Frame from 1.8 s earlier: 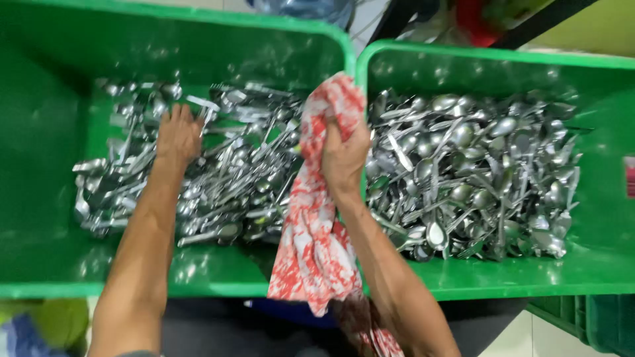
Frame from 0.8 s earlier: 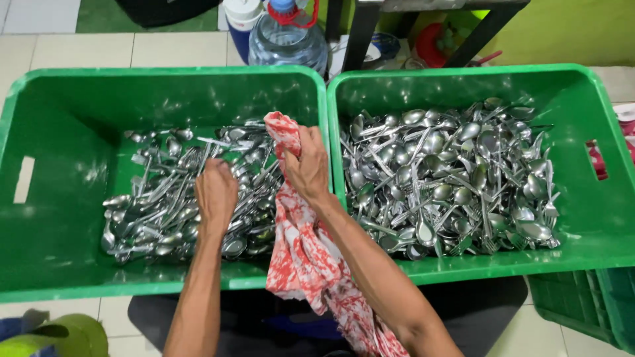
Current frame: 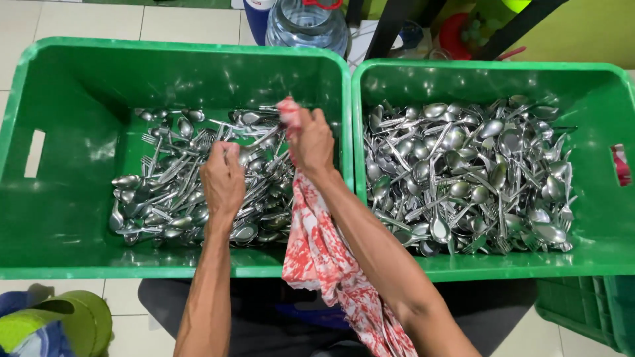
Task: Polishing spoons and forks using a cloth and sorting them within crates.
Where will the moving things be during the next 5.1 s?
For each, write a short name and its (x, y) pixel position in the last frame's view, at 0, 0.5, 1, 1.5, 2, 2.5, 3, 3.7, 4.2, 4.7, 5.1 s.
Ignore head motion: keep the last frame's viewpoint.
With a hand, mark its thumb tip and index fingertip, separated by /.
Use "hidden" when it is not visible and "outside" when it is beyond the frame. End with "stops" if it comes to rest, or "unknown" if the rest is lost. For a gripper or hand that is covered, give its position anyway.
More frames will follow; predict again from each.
red and white patterned cloth: (319, 243) (302, 234) (308, 234) (311, 262) (299, 245) (320, 262) (308, 247) (308, 242) (336, 255) (310, 252) (312, 243)
steel spoon: (256, 145) (269, 140) (253, 154) (226, 164) (240, 164) (210, 143) (230, 172) (276, 118) (308, 104) (264, 127) (291, 115)
left hand: (230, 145)/(239, 153) (233, 159)/(236, 156) (216, 168)/(222, 165) (217, 163)/(215, 166) (241, 160)/(232, 165) (207, 144)/(205, 146) (206, 148)/(205, 153) (275, 198)/(277, 195) (326, 221)/(314, 197) (260, 161)/(262, 156) (286, 187)/(286, 184)
right hand: (295, 131)/(296, 118) (261, 156)/(267, 148) (284, 145)/(286, 143) (248, 170)/(229, 164) (259, 159)/(255, 158) (244, 162)/(231, 146) (256, 155)/(231, 150) (278, 133)/(271, 132) (305, 121)/(298, 121) (270, 145)/(268, 144) (292, 132)/(287, 128)

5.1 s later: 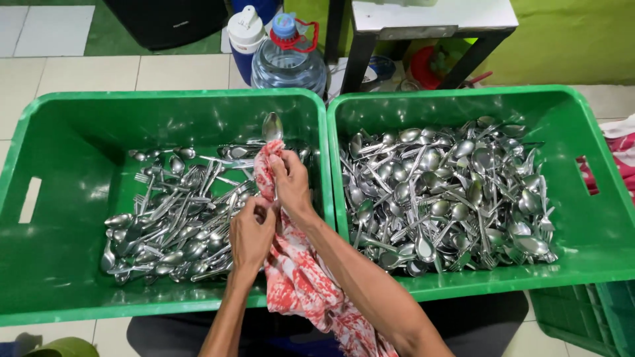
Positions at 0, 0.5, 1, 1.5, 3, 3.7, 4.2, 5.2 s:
steel spoon: (272, 144) (269, 150) (255, 162) (222, 171) (243, 176) (243, 179) (249, 184) (261, 177)
left hand: (271, 211)/(270, 209) (254, 211)/(248, 190) (253, 206)/(242, 187) (224, 195)/(235, 200) (232, 200)/(246, 211) (235, 198)/(249, 211) (245, 204)/(247, 212) (255, 202)/(254, 196)
right hand: (274, 159)/(270, 156) (264, 163)/(266, 166) (253, 170)/(257, 171) (275, 162)/(273, 151) (281, 144)/(284, 143) (258, 160)/(257, 158) (256, 165)/(261, 164) (262, 165)/(270, 159)

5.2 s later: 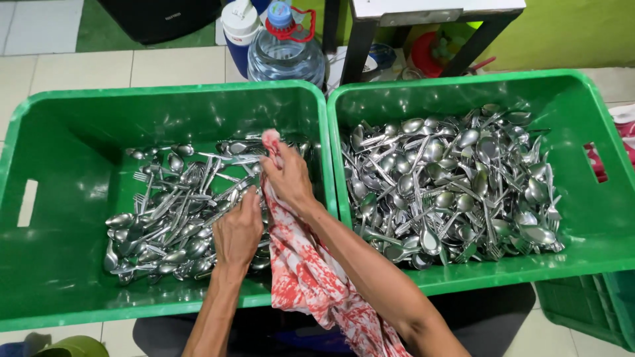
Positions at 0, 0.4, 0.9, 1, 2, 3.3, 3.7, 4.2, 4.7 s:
red and white patterned cloth: (306, 263) (305, 261) (303, 260) (305, 260) (305, 264) (299, 266) (299, 269) (305, 279) (307, 287)
steel spoon: (261, 174) (244, 166) (251, 169) (247, 162) (277, 165) (251, 170) (252, 180) (223, 189) (200, 198)
left hand: (255, 198)/(254, 193) (242, 196)/(254, 199) (250, 198)/(256, 199) (249, 195)/(253, 195) (269, 213)/(262, 193) (244, 152)/(261, 162) (235, 161)/(250, 162) (198, 180)/(212, 165) (151, 198)/(165, 182)
right hand: (262, 161)/(269, 155) (282, 146)/(279, 157) (260, 165)/(256, 168) (265, 165)/(257, 167) (260, 156)/(262, 166) (257, 164)/(257, 161) (262, 162)/(259, 155) (229, 206)/(227, 201) (233, 221)/(234, 214)

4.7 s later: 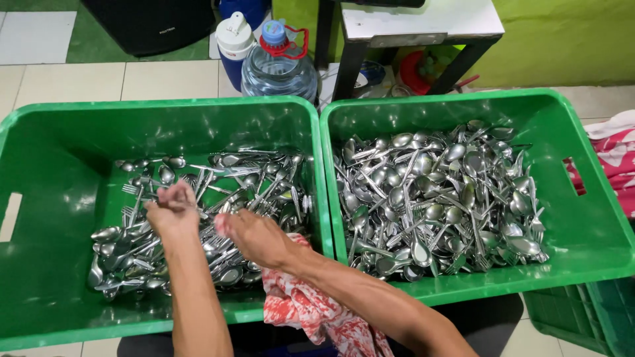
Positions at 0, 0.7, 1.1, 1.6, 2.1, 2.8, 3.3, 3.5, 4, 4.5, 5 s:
red and white patterned cloth: (303, 297) (300, 288) (305, 301) (307, 298) (318, 317) (305, 317) (299, 307) (299, 305) (301, 275) (298, 283) (302, 276)
steel spoon: (193, 208) (239, 214) (220, 199) (217, 202) (175, 209) hidden hidden hidden hidden hidden hidden
steel fork: hidden hidden hidden hidden hidden hidden hidden (252, 193) (236, 174) (241, 181) (248, 183)
left hand: (143, 208)/(158, 193) (209, 166)/(235, 154) (184, 163)/(206, 172) (173, 164)/(183, 160) (105, 207)/(129, 199) (252, 168)/(255, 170) (260, 195)/(252, 186) (257, 196)/(251, 191) (224, 198)/(233, 210) (232, 193)/(238, 208) (237, 200)/(241, 216)
right hand: (228, 232)/(229, 225) (248, 176)/(237, 165) (237, 220)/(227, 211) (238, 214)/(249, 235) (254, 244)/(256, 245) (249, 255)/(253, 258) (254, 257)/(256, 258) (255, 254)/(257, 256) (275, 164)/(271, 160) (249, 167)/(240, 163) (266, 156)/(266, 156)

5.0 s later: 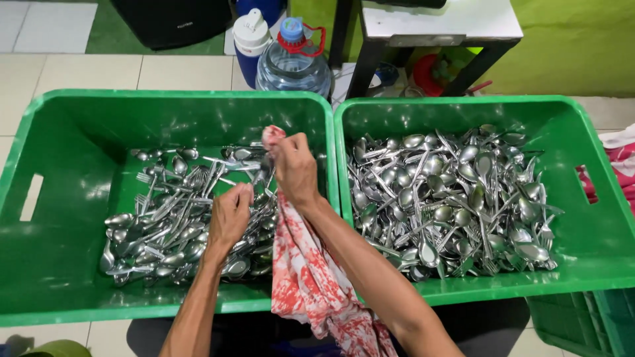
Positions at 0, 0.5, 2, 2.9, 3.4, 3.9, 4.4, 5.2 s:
red and white patterned cloth: (308, 268) (308, 267) (298, 257) (304, 267) (317, 275) (318, 268) (302, 271) (303, 277)
steel fork: (258, 174) (249, 168) (222, 166) (270, 165) (303, 157) (296, 149) (235, 181) (236, 185)
left hand: (247, 190)/(250, 207) (244, 188)/(252, 191) (250, 175)/(236, 186) (271, 195)/(268, 208) (270, 182)/(294, 184) (289, 233)/(288, 224) (212, 149)/(227, 157) (219, 154)/(230, 166)
right hand: (277, 148)/(277, 148) (275, 153)/(275, 151) (265, 172)/(264, 182) (265, 168)/(264, 163) (302, 152)/(291, 154) (296, 149)/(285, 154) (248, 198)/(253, 210) (255, 202)/(248, 211)

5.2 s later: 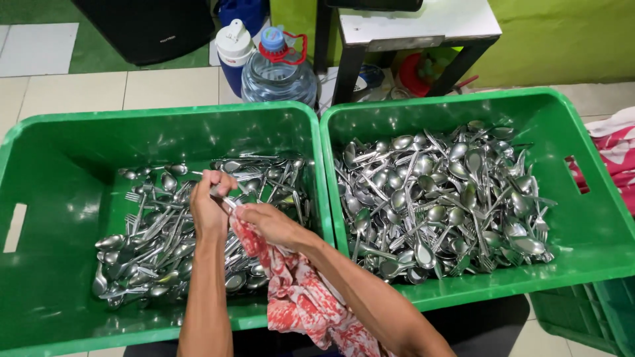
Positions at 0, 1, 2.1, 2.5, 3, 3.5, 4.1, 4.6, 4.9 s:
red and white patterned cloth: (300, 290) (299, 284) (300, 291) (300, 274) (296, 278) (296, 293) (294, 291) (297, 286) (295, 283)
steel fork: (225, 201) (218, 179) (246, 171) (244, 187) (252, 177) (217, 198) (216, 183) (250, 195) (248, 186)
left hand: (206, 171)/(218, 183) (215, 185)/(227, 185) (239, 202)/(245, 194) (240, 217)/(248, 213) (262, 212)/(258, 227) (194, 183)/(209, 178) (221, 180)/(242, 179) (251, 201)/(262, 212) (242, 200)/(255, 191)
right hand: (246, 217)/(239, 226) (263, 189)/(253, 174) (236, 189)/(230, 182) (285, 152)/(281, 145) (248, 186)/(247, 186) (227, 228)/(232, 233) (232, 220)/(241, 226) (254, 180)/(246, 176) (268, 174)/(261, 175)

